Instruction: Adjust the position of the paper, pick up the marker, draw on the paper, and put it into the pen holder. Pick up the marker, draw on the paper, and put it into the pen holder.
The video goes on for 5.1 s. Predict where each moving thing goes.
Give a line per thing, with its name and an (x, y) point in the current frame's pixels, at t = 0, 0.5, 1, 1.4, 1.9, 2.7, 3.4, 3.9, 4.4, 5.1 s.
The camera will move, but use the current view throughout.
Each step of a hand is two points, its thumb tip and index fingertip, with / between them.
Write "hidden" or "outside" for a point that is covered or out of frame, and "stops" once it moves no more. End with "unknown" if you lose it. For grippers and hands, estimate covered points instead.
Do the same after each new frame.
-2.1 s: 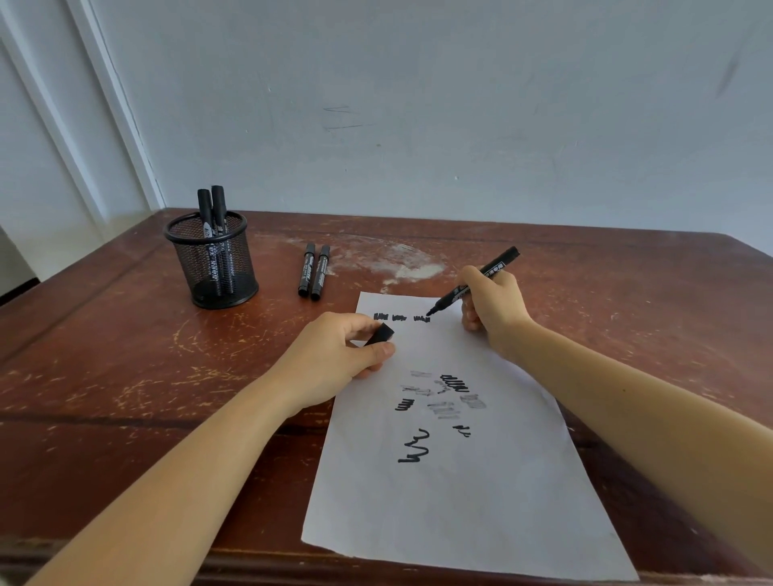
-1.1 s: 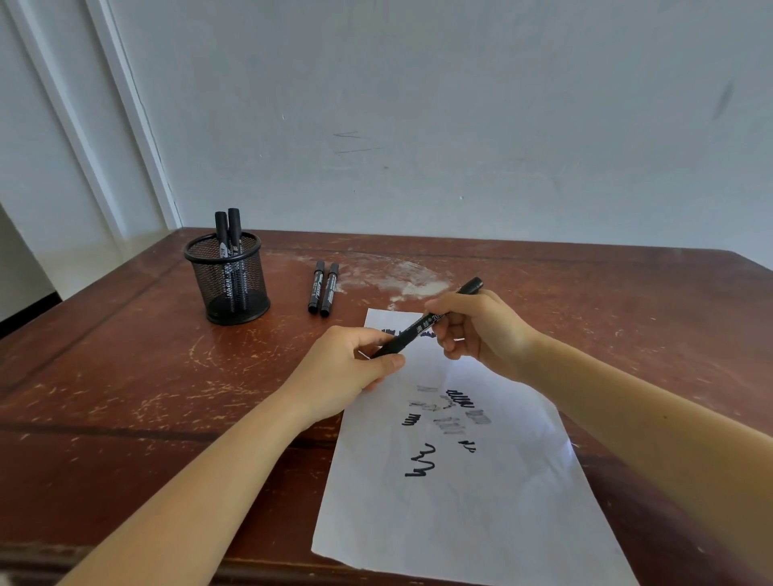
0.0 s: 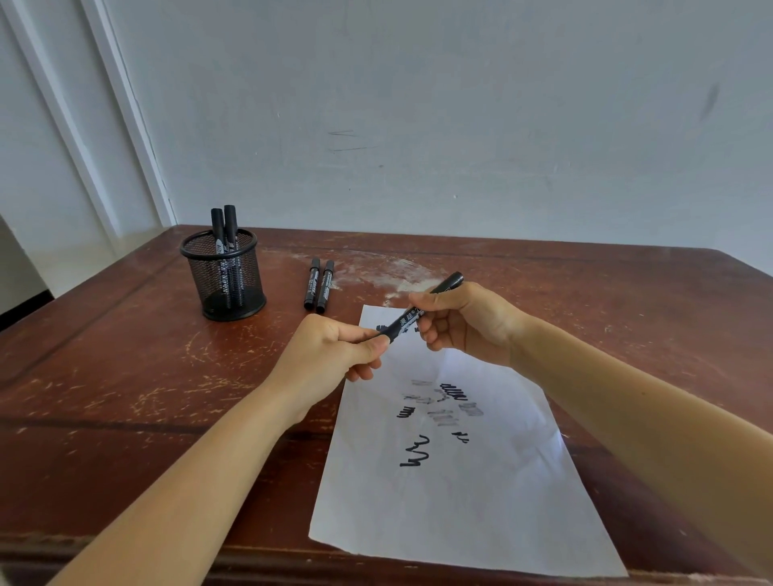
black marker: (417, 311) (365, 301) (236, 164) (207, 238) (202, 251) stops
black marker: (326, 286) (326, 286) (326, 286) (326, 286) (326, 286) (328, 286) (411, 315) (441, 303) (445, 309) (438, 300)
black marker cap: (386, 335) (328, 289) (240, 118) (190, 204) (178, 223) stops
black marker cap: (330, 266) (330, 266) (330, 266) hidden hidden (327, 266) (377, 323) (389, 326) (402, 330) (358, 336)
left hand: (384, 338)/(389, 338) (333, 271)/(333, 291) (177, 235)/(161, 228) (181, 243)/(191, 240) (181, 245)/(188, 243) (367, 358)/(371, 343) (380, 360)/(366, 298) (420, 312)/(410, 330) (432, 317)/(432, 331) (373, 340)/(372, 330)
right hand: (406, 303)/(408, 315) (366, 314)/(365, 308) (235, 183)/(243, 176) (205, 248)/(230, 245) (207, 239)/(235, 234) (325, 285)/(337, 283) (424, 303)/(426, 323) (428, 286)/(429, 304) (435, 292)/(459, 309) (425, 301)/(424, 308)

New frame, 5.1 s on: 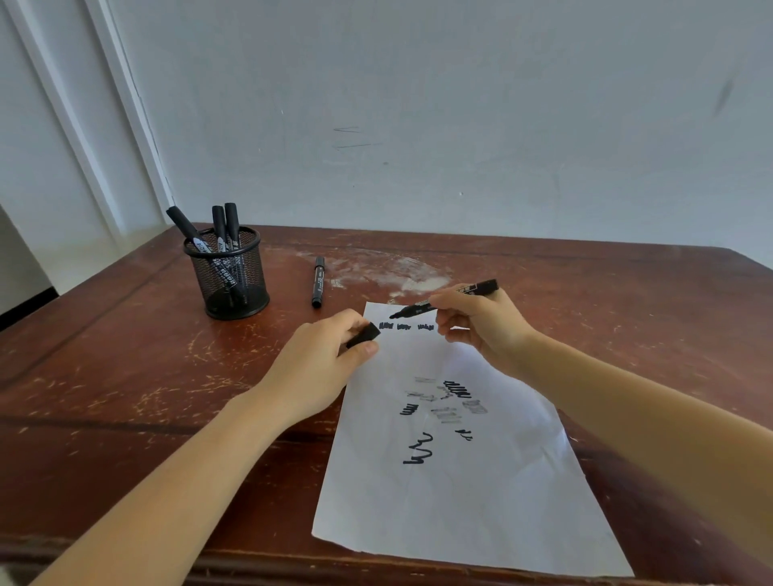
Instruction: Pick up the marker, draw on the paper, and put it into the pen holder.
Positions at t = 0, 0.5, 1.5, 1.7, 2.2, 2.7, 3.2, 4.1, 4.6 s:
black marker: (444, 300) (438, 313) (448, 314) (448, 314) (457, 306) (430, 297) (406, 313) (397, 312) (382, 311)
black marker cap: (362, 336) (353, 341) (354, 346) (354, 346) (354, 345) (353, 345) (357, 343) (354, 332) (344, 327)
left hand: (378, 340)/(376, 330) (366, 341)/(363, 331) (366, 345)/(367, 336) (366, 345)/(367, 338) (367, 344)/(360, 336) (368, 344)/(362, 338) (370, 344)/(367, 337) (365, 332)/(369, 311) (353, 325)/(348, 299)
right hand: (430, 301)/(430, 307) (425, 308)/(426, 327) (437, 309)/(440, 322) (439, 310)/(442, 322) (444, 302)/(451, 310) (429, 290)/(436, 301) (404, 303)/(409, 312) (407, 300)/(399, 309) (399, 296)/(393, 304)

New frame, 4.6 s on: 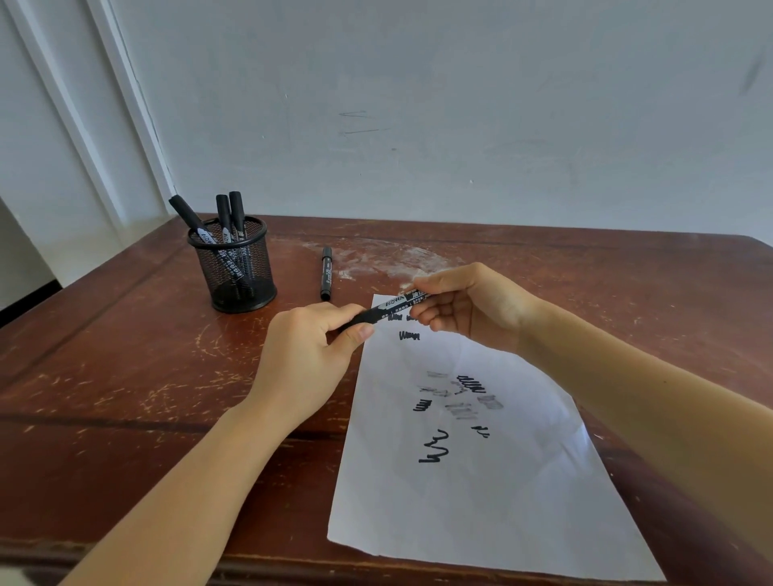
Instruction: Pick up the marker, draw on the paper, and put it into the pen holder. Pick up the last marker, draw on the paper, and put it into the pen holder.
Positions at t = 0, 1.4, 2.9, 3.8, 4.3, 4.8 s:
black marker: (397, 304) (225, 226) (218, 241) stops
black marker: (326, 274) (326, 274) (336, 268) (473, 306) (490, 303) (485, 300)
black marker cap: (359, 321) (212, 187) (205, 210) stops
black marker cap: (327, 254) hidden (317, 253) (439, 313) (437, 317) (436, 321)
left hand: (367, 318)/(361, 292) (204, 232)/(197, 219) (321, 325)/(313, 307) (451, 313)/(447, 314) (468, 306)/(455, 331) (471, 328)/(469, 312)
right hand: (414, 288)/(408, 296) (223, 227)/(241, 229) (335, 269)/(356, 280) (483, 286)/(487, 307) (471, 287)/(482, 304) (480, 280)/(500, 302)

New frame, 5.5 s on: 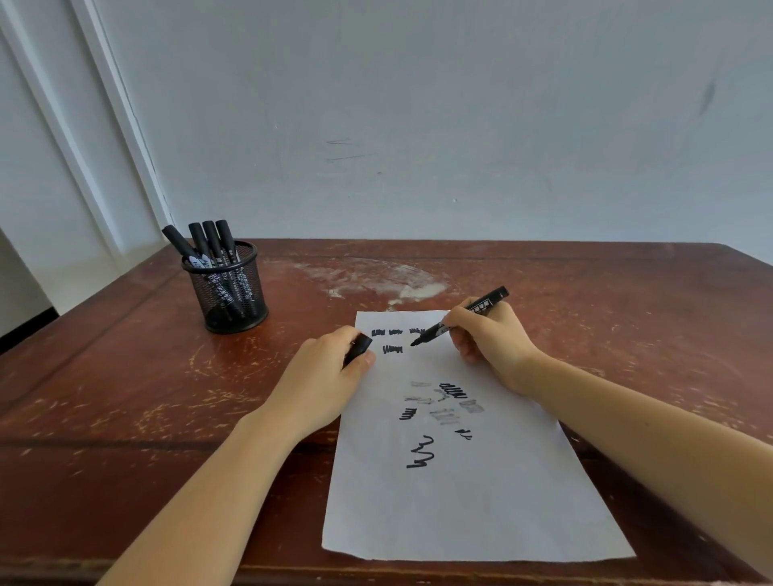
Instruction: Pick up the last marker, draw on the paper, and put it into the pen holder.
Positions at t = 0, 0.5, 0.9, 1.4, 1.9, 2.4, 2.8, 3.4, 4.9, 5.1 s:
black marker: (460, 317) (456, 321) (458, 320) (462, 319) (467, 317) (478, 297) (461, 293) (426, 316) (381, 313) (337, 311)
black marker cap: (358, 348) (357, 352) (357, 353) (357, 354) (357, 354) (359, 344) (368, 339) (370, 343) (338, 312) (293, 304)
left hand: (374, 347)/(367, 353) (375, 349)/(370, 354) (374, 350)/(371, 349) (374, 352)/(371, 350) (374, 350)/(371, 355) (373, 343)/(376, 342) (379, 343)/(390, 318) (384, 351)/(381, 318) (351, 316)/(352, 299) (314, 307)/(314, 297)
right hand: (445, 320)/(455, 333) (441, 324)/(445, 334) (443, 323)/(448, 332) (447, 321)/(452, 332) (453, 321)/(465, 330) (473, 296)/(475, 304) (461, 290)/(466, 292) (441, 302)/(436, 309) (403, 309)/(410, 327) (347, 304)/(328, 305)

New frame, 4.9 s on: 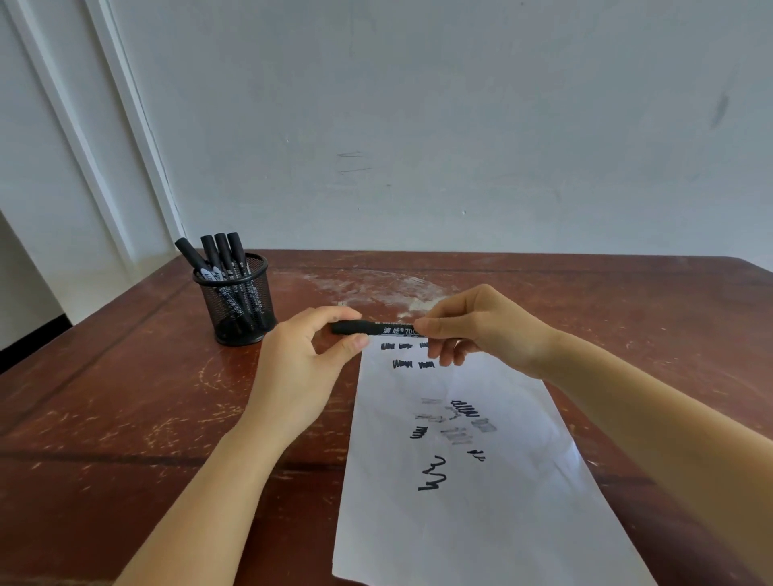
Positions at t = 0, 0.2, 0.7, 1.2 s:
black marker: (393, 329) (349, 327) (261, 213) (226, 252)
black marker cap: (349, 327) (305, 319) (245, 169) (210, 217)
left hand: (363, 332)/(364, 315) (325, 323)/(326, 312) (212, 300)/(194, 261) (221, 322)/(195, 266)
right hand: (415, 325)/(422, 343) (358, 320)/(339, 320) (256, 216)/(263, 217) (219, 258)/(231, 256)

